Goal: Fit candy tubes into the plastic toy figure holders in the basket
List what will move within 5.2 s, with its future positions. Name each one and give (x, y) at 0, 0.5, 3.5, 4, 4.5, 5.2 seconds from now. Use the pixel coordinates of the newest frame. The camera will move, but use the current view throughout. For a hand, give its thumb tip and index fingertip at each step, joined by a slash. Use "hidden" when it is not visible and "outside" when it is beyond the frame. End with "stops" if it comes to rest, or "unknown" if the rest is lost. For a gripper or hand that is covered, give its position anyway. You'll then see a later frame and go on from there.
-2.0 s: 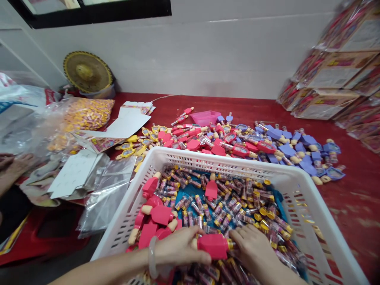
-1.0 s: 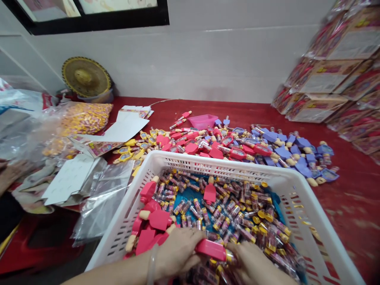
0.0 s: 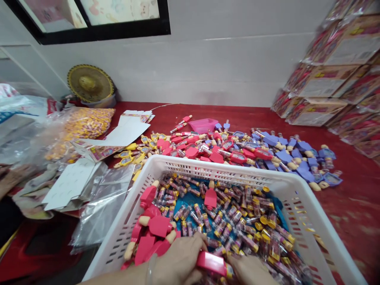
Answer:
red toy figure holder: (211, 264) (210, 268) hidden hidden (215, 253) (209, 252)
candy tube with yellow cap: (232, 272) (232, 271) hidden hidden (235, 248) (231, 248)
left hand: outside/(205, 260) outside/(205, 268) (155, 270)/(163, 257) (196, 242)/(197, 237) (210, 255)/(203, 265) (207, 270)/(207, 255)
right hand: (232, 275)/(229, 266) (234, 267)/(230, 259) unknown

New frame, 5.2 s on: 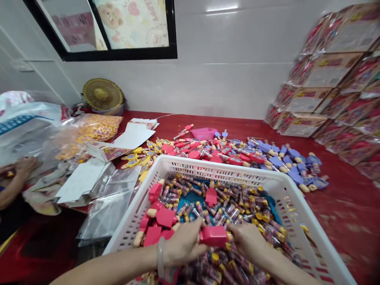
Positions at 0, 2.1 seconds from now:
red toy figure holder: (213, 236) (207, 221)
candy tube with yellow cap: (232, 237) (231, 218)
left hand: (211, 249)/(210, 239) (202, 231)/(201, 227)
right hand: (237, 237)/(232, 236) (231, 222)/(228, 216)

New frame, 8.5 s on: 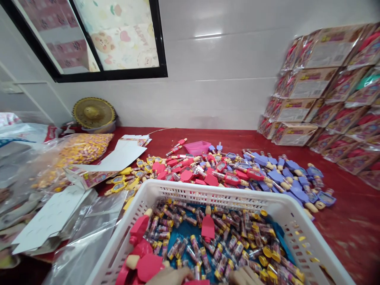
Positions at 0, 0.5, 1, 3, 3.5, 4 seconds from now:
red toy figure holder: hidden hidden (197, 224) (240, 237) (237, 235) (234, 242)
candy tube with yellow cap: hidden hidden (218, 224) hidden (252, 233) (250, 243)

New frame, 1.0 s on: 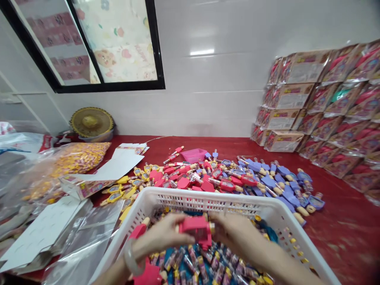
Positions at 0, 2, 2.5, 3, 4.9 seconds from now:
red toy figure holder: (195, 230) (236, 242) (233, 241) (231, 248) hidden
candy tube with yellow cap: (214, 229) hidden (246, 236) (244, 246) hidden
left hand: (196, 245)/(197, 235) (240, 258)/(237, 231) (239, 251)/(235, 234) (240, 262)/(237, 237) (196, 239)/(193, 234)

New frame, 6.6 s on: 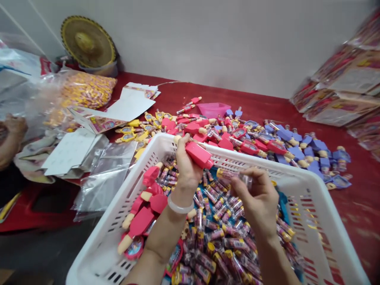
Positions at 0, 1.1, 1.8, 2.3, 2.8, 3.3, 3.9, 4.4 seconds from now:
red toy figure holder: (198, 154) (213, 167) (203, 163) (214, 167) (222, 129) hidden hidden hidden
candy tube with yellow cap: (234, 177) (225, 185) (211, 182) (221, 185) (228, 145) hidden hidden hidden
red toy figure holder: (176, 221) (176, 221) (176, 221) (176, 221) (176, 221) (176, 227) (211, 224) (207, 237)
candy tube with yellow cap: hidden hidden hidden hidden hidden (205, 184) (237, 241) (233, 246)
left hand: (189, 136)/(191, 143) (211, 147)/(208, 157) (200, 145)/(199, 153) (214, 151)/(208, 159) (219, 119)/(209, 111) (200, 220)/(192, 215) (206, 227)/(204, 215) (216, 249)/(201, 233)
right hand: (230, 179)/(237, 174) (215, 185)/(215, 186) (208, 182)/(204, 191) (209, 184)/(215, 189) (225, 146)/(221, 149) (198, 197)/(198, 199) (227, 241)/(221, 226) (229, 249)/(221, 231)

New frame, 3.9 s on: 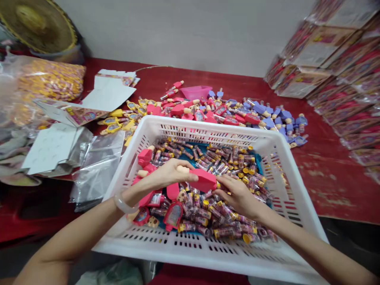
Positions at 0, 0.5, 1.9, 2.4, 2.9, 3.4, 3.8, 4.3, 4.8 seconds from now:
red toy figure holder: (202, 180) (202, 189) (206, 199) (204, 202) (196, 111) hidden hidden hidden hidden
candy tube with yellow cap: (223, 187) (221, 193) (219, 201) (218, 208) (206, 94) hidden hidden hidden hidden
red toy figure holder: (173, 190) (173, 190) (173, 190) (173, 190) (173, 190) (178, 174) (200, 178) (200, 187) (199, 204)
candy tube with yellow cap: hidden hidden hidden hidden (203, 167) (204, 175) (221, 187) (220, 199) (220, 208)
left hand: (198, 179)/(196, 174) (207, 194)/(195, 188) (207, 210)/(202, 210) (201, 218)/(204, 207) (192, 135)/(193, 112) (176, 183)/(180, 169) (198, 179)/(198, 177) (195, 185)/(195, 180) (201, 220)/(193, 203)
right hand: (216, 189)/(210, 180) (218, 196)/(211, 186) (219, 197)/(218, 196) (216, 215)/(218, 215) (203, 169)/(205, 170) (202, 181)/(202, 175) (211, 192)/(209, 189) (213, 200)/(212, 198) (214, 208)/(210, 204)

